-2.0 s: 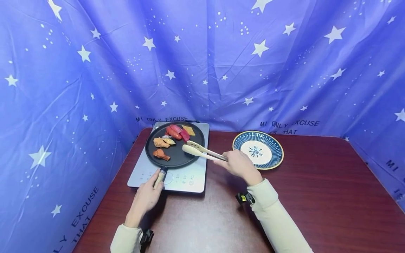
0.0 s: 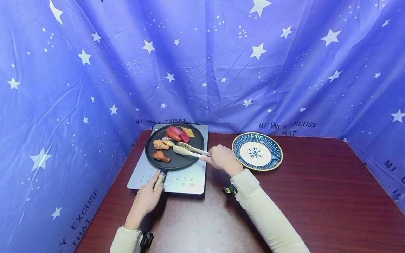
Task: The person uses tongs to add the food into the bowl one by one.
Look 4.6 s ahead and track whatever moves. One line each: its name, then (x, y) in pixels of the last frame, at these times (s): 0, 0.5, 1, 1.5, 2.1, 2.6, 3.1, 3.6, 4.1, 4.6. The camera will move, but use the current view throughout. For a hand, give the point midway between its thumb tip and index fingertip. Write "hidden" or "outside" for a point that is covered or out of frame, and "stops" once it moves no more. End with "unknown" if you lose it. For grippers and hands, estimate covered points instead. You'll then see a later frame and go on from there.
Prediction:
metal tongs with cream tips: (197, 153) (196, 151) (195, 150) (195, 149) (195, 148) (209, 145) (240, 149) (263, 155) (267, 160) (269, 161)
right hand: (212, 161) (211, 159) (209, 157) (208, 156) (209, 156) (223, 155) (256, 160) (278, 168) (284, 172) (286, 175)

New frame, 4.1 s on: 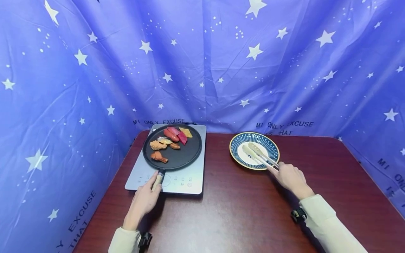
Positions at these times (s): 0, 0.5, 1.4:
metal tongs with cream tips: (265, 159) (267, 160) (271, 169)
right hand: (280, 171) (283, 174) (286, 187)

